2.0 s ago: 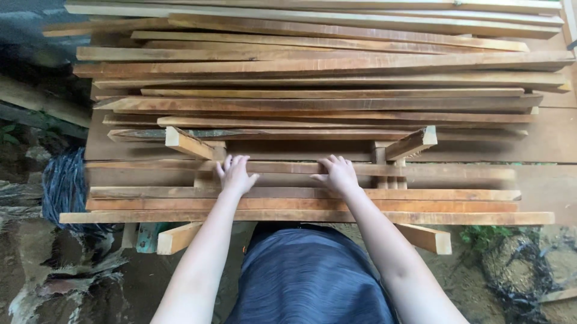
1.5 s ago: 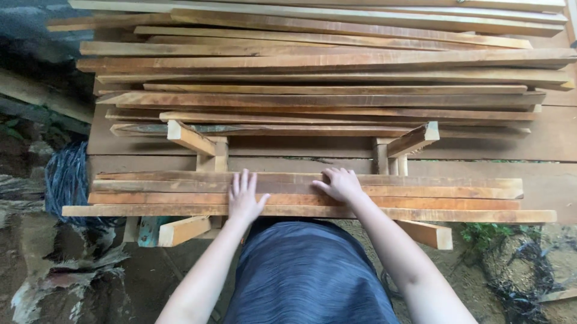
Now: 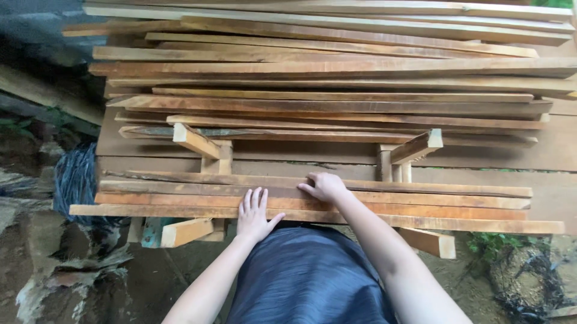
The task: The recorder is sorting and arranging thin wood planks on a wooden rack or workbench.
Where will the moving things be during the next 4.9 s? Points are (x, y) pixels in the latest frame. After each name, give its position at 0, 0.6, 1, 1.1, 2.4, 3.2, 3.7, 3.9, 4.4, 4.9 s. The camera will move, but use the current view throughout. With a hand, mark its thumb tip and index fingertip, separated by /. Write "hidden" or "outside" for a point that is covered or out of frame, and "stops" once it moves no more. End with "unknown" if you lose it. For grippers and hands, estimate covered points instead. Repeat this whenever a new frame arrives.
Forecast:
reddish-brown wood plank: (316, 183) (311, 181) (312, 182) (314, 183) (325, 162) stops
long whitish wood plank: (325, 23) (325, 23) (325, 23) (325, 23) (325, 23) (325, 23) (325, 23) (323, 15) (318, 3) (303, 17)
left hand: (284, 216)/(265, 191) (285, 216)/(266, 191) (285, 215)/(266, 190) (285, 215)/(267, 189) (285, 39)/(281, 27) (290, 7)/outside (288, 18)/(282, 17) (293, 21)/(280, 13) (285, 8)/(271, 19) (280, 17)/outside
right hand: (300, 186)/(308, 180) (301, 181)/(305, 172) (302, 187)/(310, 179) (299, 188)/(310, 181) (355, 34)/(367, 21) (363, 9)/outside (373, 27)/(380, 18) (367, 28)/(379, 12) (374, 15)/(381, 13) (371, 24)/outside

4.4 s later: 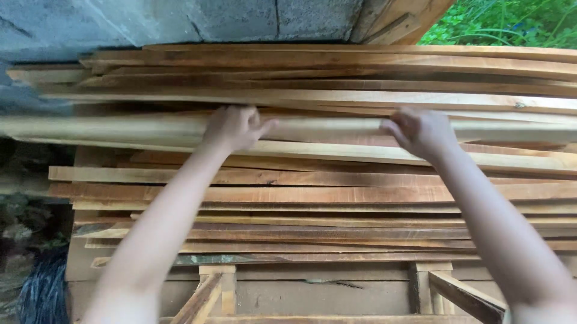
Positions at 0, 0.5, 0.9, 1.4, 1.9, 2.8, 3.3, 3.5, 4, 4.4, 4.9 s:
long yellowish wood plank: (307, 150) (307, 150) (307, 150) (307, 150) (323, 164) (327, 182) (321, 212) (317, 223) (313, 236) (322, 224) (322, 224)
long whitish wood plank: (316, 129) (298, 162) (298, 162) (298, 162) (319, 169) (325, 185) (319, 215) (316, 229) (312, 243) (327, 239) (327, 239)
pale wood plank with a knot: (320, 97) (318, 97) (308, 101) (317, 126) (328, 144) (328, 165) (327, 200) (328, 209) (323, 233) outside outside
long cream wood plank: (325, 110) (325, 110) (325, 110) (318, 137) (329, 151) (328, 172) (325, 203) (322, 214) (319, 230) (329, 239) (329, 239)
left hand: (272, 122)/(254, 127) (264, 115)/(260, 93) (270, 121)/(259, 92) (275, 144)/(262, 128) (279, 170)/(269, 139) (259, 188)/(260, 160) (257, 211)/(258, 189) (256, 231)/(259, 205) (253, 251)/(254, 214) outside outside
right hand: (385, 127)/(394, 123) (377, 121)/(387, 94) (389, 111)/(387, 93) (423, 147)/(426, 117) (394, 182)/(398, 146) (399, 195)/(399, 163) (398, 230)/(395, 201) (390, 235)/(388, 213) (396, 266)/(399, 229) outside outside/(383, 323)

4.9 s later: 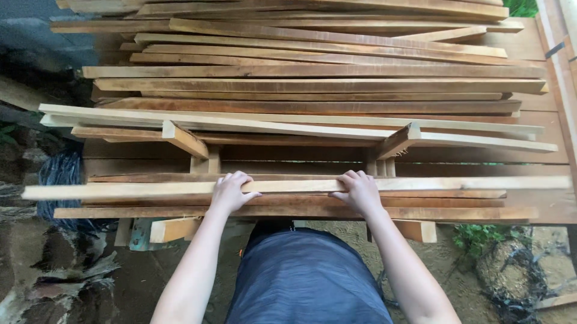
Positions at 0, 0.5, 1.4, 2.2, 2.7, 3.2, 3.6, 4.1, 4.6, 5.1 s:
pale wood plank with a knot: (298, 186) (295, 193) (299, 196) (299, 195) (303, 199) (301, 197) (301, 195) (298, 199) stops
long cream wood plank: (298, 128) (298, 128) (298, 128) (298, 128) (298, 128) (298, 128) (298, 128) (299, 129) (301, 103) (288, 182)
left hand: (257, 196)/(252, 184) (257, 202)/(251, 189) (261, 209)/(253, 192) (260, 208)/(254, 189) (270, 217)/(259, 189) (281, 214)/(279, 192) (285, 214)/(278, 192) (257, 139)/(252, 117) (244, 106)/(247, 86) (249, 191)/(250, 176)
right hand: (334, 196)/(337, 179) (331, 201)/(334, 187) (316, 204)/(323, 191) (309, 198)/(313, 188) (307, 202)/(308, 191) (296, 185)/(306, 170) (295, 180)/(310, 177) (328, 138)/(331, 123) (350, 118)/(355, 97) (317, 189)/(324, 176)

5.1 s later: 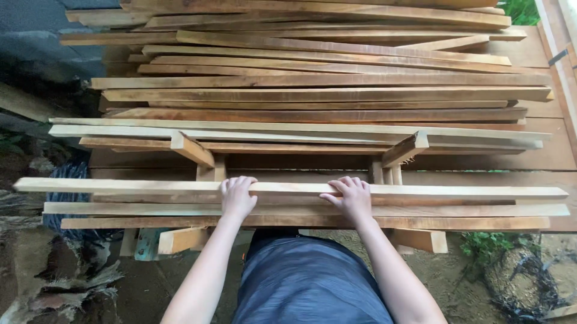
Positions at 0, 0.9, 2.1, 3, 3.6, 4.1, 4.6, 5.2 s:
left hand: (254, 196)/(256, 182) (277, 204)/(265, 176) (273, 209)/(266, 179) (273, 207)/(265, 180) (281, 218)/(266, 175) (279, 217)/(265, 174) (273, 210)/(266, 173) (281, 215)/(267, 174)
right hand: (323, 195)/(330, 183) (318, 199)/(322, 186) (302, 201)/(305, 188) (298, 191)/(300, 179) (297, 196)/(301, 183) (293, 193)/(300, 182) stops

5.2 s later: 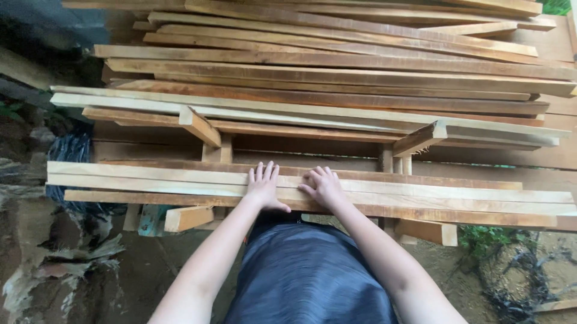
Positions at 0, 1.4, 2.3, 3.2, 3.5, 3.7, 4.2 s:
long yellowish wood plank: (309, 108) (309, 108) (303, 109) (320, 96) (313, 170) (307, 170) (307, 174)
left hand: (289, 211)/(275, 168) (292, 216)/(291, 176) (280, 121)/(268, 94) (283, 105)/(280, 82) (285, 180)/(281, 163) (284, 178)/(281, 164) (284, 184)/(278, 168)
right hand: (301, 188)/(306, 178) (301, 183)/(313, 179) (327, 115)/(337, 96) (372, 112)/(376, 86) (350, 182)/(351, 165) (339, 182)/(340, 167) (335, 179)/(338, 171)

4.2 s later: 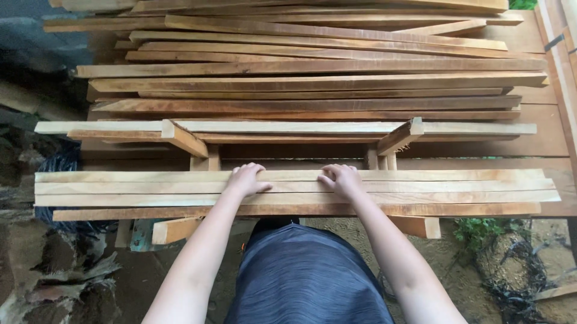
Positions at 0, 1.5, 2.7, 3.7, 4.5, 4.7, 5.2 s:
left hand: (271, 186)/(264, 171) (272, 188)/(264, 169) (275, 189)/(267, 172) (274, 185)/(265, 171) (275, 176)/(263, 172) (273, 172)/(264, 172) (255, 128)/(254, 116)
right hand: (320, 178)/(323, 171) (309, 178)/(315, 167) (309, 181)/(315, 169) (302, 177)/(308, 168) (295, 177)/(311, 175) (308, 161)/(312, 151) (337, 127)/(336, 114)

